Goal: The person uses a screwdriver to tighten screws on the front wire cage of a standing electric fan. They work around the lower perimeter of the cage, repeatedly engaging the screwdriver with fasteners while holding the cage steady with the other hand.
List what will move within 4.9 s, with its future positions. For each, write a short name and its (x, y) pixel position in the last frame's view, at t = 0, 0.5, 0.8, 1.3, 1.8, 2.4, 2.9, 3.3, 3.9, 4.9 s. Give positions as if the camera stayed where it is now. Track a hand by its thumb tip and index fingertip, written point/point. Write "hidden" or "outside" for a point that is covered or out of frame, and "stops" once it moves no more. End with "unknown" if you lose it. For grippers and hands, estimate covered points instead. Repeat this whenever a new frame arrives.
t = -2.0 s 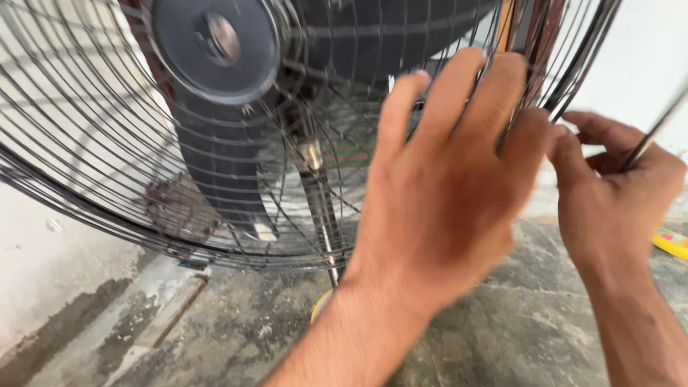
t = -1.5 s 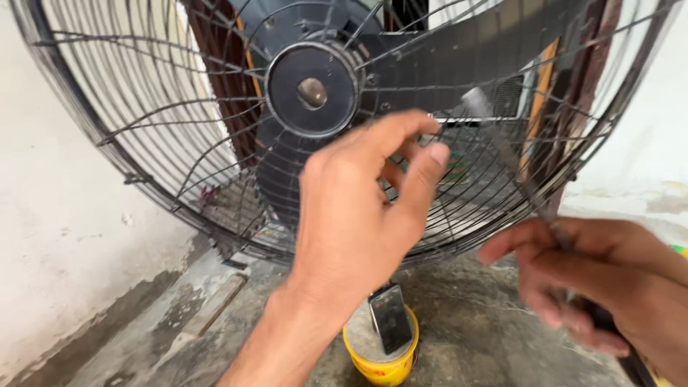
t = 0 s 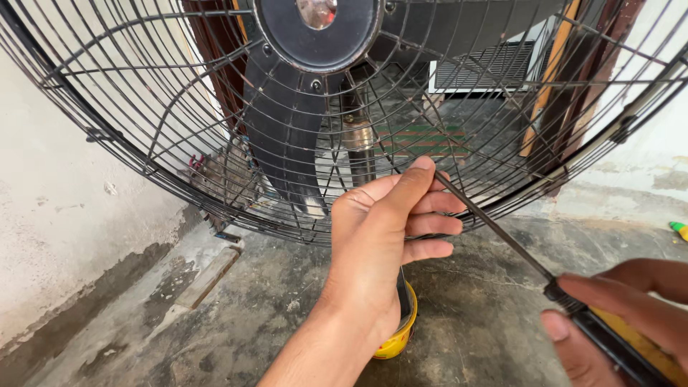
yellow and black screwdriver: (550, 282) (524, 254) (489, 260) (475, 247) (475, 260) (456, 247) (430, 250) (428, 256) (429, 251) (429, 240)
left hand: (424, 162)/(442, 191) (422, 163)/(442, 181) (413, 170)/(430, 182) (409, 174)/(421, 184) (401, 175)/(419, 181) (398, 179)/(418, 187) (396, 184)/(418, 187) (403, 181)/(419, 191) (402, 189)/(414, 189) (404, 182)/(420, 195)
right hand: (548, 309)/(572, 282) (505, 285)/(505, 263) (500, 311)/(515, 279) (500, 318)/(492, 277) (500, 307)/(523, 282) (469, 290)/(499, 274) (465, 373)/(456, 310) (435, 328)/(453, 296) (430, 315)/(458, 260) (438, 273)/(452, 247)

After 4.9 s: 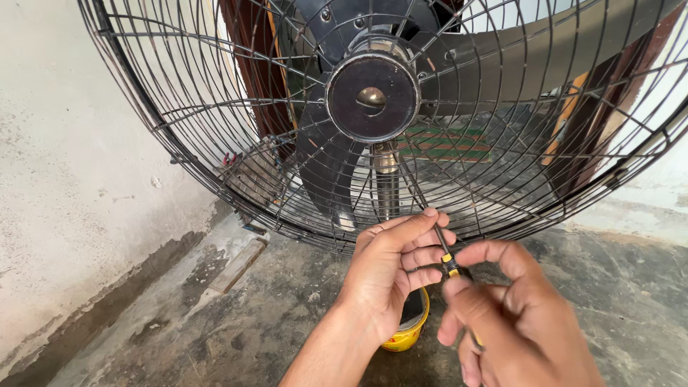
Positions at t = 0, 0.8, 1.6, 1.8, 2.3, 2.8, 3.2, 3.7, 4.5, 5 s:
yellow and black screwdriver: (447, 258) (457, 266) (458, 279) (454, 275) (445, 268) (438, 274) (447, 274) (459, 280) (513, 324) (527, 235)
left hand: (430, 212)/(442, 223) (430, 209)/(436, 226) (435, 208)/(432, 225) (431, 208)/(436, 225) (430, 214)/(435, 227) (431, 222)/(434, 227) (425, 219)/(432, 228) (427, 225)/(435, 221) (435, 227)/(442, 230) (388, 220)/(397, 217)
right hand: (453, 285)/(466, 263) (466, 290)/(476, 267) (450, 312)/(471, 280) (465, 284)/(462, 265) (460, 284)/(468, 267) (449, 285)/(438, 261) (464, 288)/(439, 271) (470, 294)/(460, 278) (531, 352)/(531, 319) (563, 250)/(566, 235)

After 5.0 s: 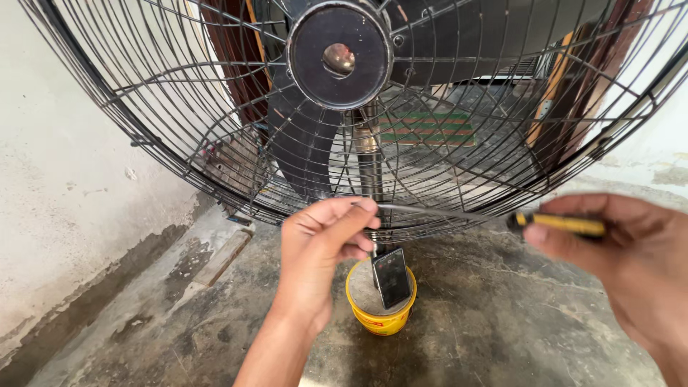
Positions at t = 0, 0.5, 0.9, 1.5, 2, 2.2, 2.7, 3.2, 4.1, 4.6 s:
yellow and black screwdriver: (505, 219) (432, 281) (361, 331) (384, 305) (380, 266) (381, 255) (385, 248) (380, 252) stops
left hand: (364, 209)/(374, 206) (343, 187)/(346, 193) (347, 204)/(349, 208) (361, 220)/(380, 225) (363, 212)/(382, 225) (357, 210)/(381, 224) (372, 217)/(385, 238) (368, 224)/(388, 237) (371, 224)/(381, 238) (370, 225)/(376, 240)
right hand: (541, 235)/(544, 219) (452, 309)/(444, 286) (370, 353)/(365, 336) (387, 315)/(387, 296) (389, 303)/(393, 265) (402, 290)/(394, 258) (395, 294)/(396, 254) (393, 297)/(377, 262) (389, 273)/(369, 268) (382, 292)/(377, 276)

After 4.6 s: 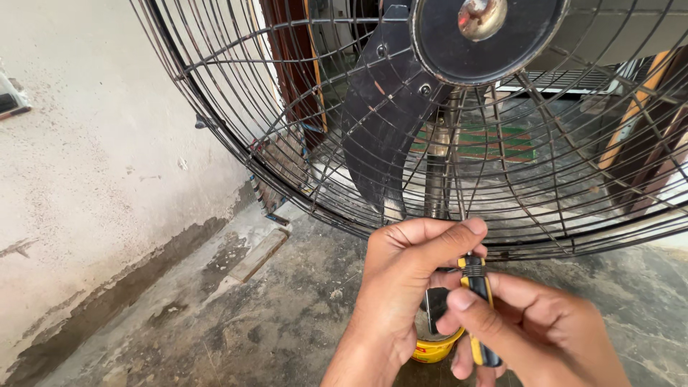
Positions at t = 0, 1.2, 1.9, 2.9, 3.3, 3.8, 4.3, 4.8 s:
yellow and black screwdriver: (473, 264) (473, 260) (651, 343) (623, 314) (560, 368) (461, 319) (446, 277) (452, 274)
left hand: (472, 223)/(475, 243) (471, 222)/(475, 239) (487, 230)/(502, 241) (463, 220)/(464, 251) (455, 218)/(471, 248) (448, 229)/(472, 250) (441, 229)/(460, 250) (446, 230)/(457, 254)
right hand: (465, 306)/(454, 287) (477, 306)/(460, 292) (532, 374)/(530, 353) outside/(555, 344) outside/(549, 336) (468, 364)/(486, 314) (455, 291)/(461, 282) (448, 283)/(455, 265)

